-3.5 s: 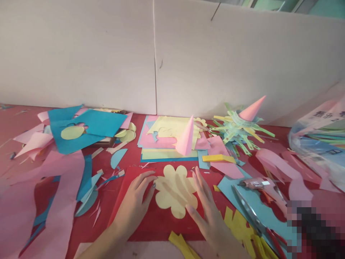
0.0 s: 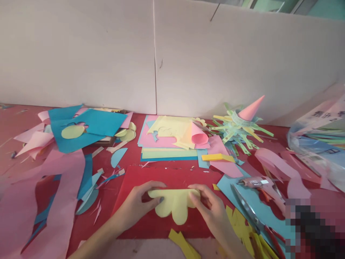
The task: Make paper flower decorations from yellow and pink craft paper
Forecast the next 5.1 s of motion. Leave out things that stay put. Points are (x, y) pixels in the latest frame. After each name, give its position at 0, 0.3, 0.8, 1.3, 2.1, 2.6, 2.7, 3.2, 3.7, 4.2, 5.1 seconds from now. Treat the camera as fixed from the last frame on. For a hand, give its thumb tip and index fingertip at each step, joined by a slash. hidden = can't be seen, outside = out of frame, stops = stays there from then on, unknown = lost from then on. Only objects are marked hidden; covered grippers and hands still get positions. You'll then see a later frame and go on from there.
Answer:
pale yellow paper flower: (175, 203) (175, 211) (173, 216) (181, 215) (178, 199) (171, 198) (171, 194) (177, 192) (176, 198) (175, 203) (174, 210)
left hand: (162, 197)/(165, 189) (164, 199)/(170, 197) (165, 203)/(171, 203) (175, 210)/(177, 209) (165, 190)/(168, 202) (163, 185)/(164, 192) (162, 185)/(165, 182) (168, 199)/(169, 180) (165, 198)/(173, 197) (168, 205)/(173, 205) (165, 205)/(171, 204)
right hand: (193, 195)/(190, 190) (191, 196)/(188, 187) (189, 199)/(188, 203) (190, 200)/(188, 184) (195, 193)/(196, 176) (188, 204)/(194, 173) (191, 199)/(197, 172) (195, 196)/(191, 189) (194, 202)/(193, 203) (190, 206)/(188, 208) (190, 209)/(185, 208)

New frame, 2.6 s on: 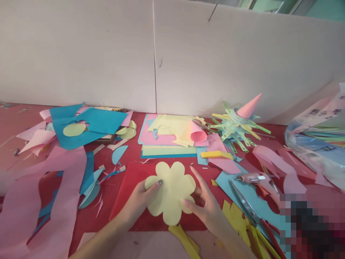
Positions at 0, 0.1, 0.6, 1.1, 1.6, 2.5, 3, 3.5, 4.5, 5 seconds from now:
pale yellow paper flower: (170, 192) (170, 188) (176, 186) (176, 192) (174, 196) (173, 203) (176, 215) (173, 221) (171, 189) (167, 185)
left hand: (162, 179)/(164, 187) (162, 179)/(164, 177) (167, 193)/(168, 176) (164, 192)/(172, 191) (167, 198)/(173, 198) (165, 198)/(170, 198) (168, 197)/(168, 210) (169, 206)/(168, 217) (165, 188)/(163, 192) (167, 191)/(167, 196)
right hand: (186, 197)/(193, 169) (189, 192)/(195, 167) (194, 190)/(190, 184) (193, 195)/(192, 197) (189, 199)/(187, 201) (189, 202)/(184, 201) (189, 196)/(187, 204) (185, 200)/(185, 207) (181, 207)/(178, 201) (182, 204)/(179, 198)

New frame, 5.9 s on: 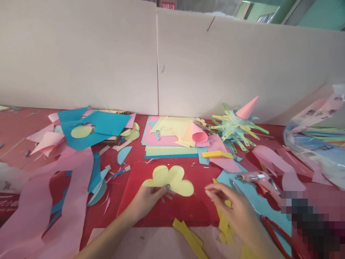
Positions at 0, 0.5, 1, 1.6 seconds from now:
scissors with yellow and red handles: (253, 213) (268, 214) (280, 216) (216, 222)
left hand: (170, 184)/(173, 194) (171, 183)/(173, 195) (172, 185)/(174, 192) (179, 193)/(179, 191)

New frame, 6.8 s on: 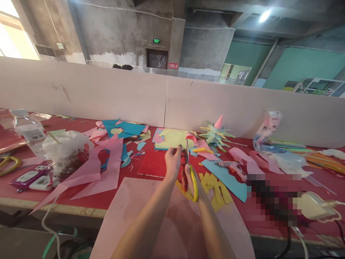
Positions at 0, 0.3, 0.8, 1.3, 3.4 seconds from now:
right hand: (187, 165)/(186, 175) (187, 164)/(186, 176) (187, 164)/(186, 175) (188, 163)/(187, 175) (186, 169)/(188, 182)

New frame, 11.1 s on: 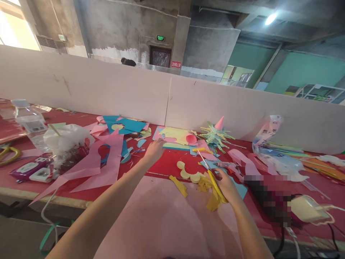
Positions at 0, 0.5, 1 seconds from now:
scissors with yellow and red handles: (209, 173) (219, 183) (228, 184)
pale yellow semicircle paper offcut: (160, 153) (152, 153) (152, 153)
left hand: (163, 150)/(167, 144) (179, 167)/(185, 166) unknown
right hand: (209, 175)/(211, 170) (222, 184)/(220, 176) (201, 177)/(195, 169)

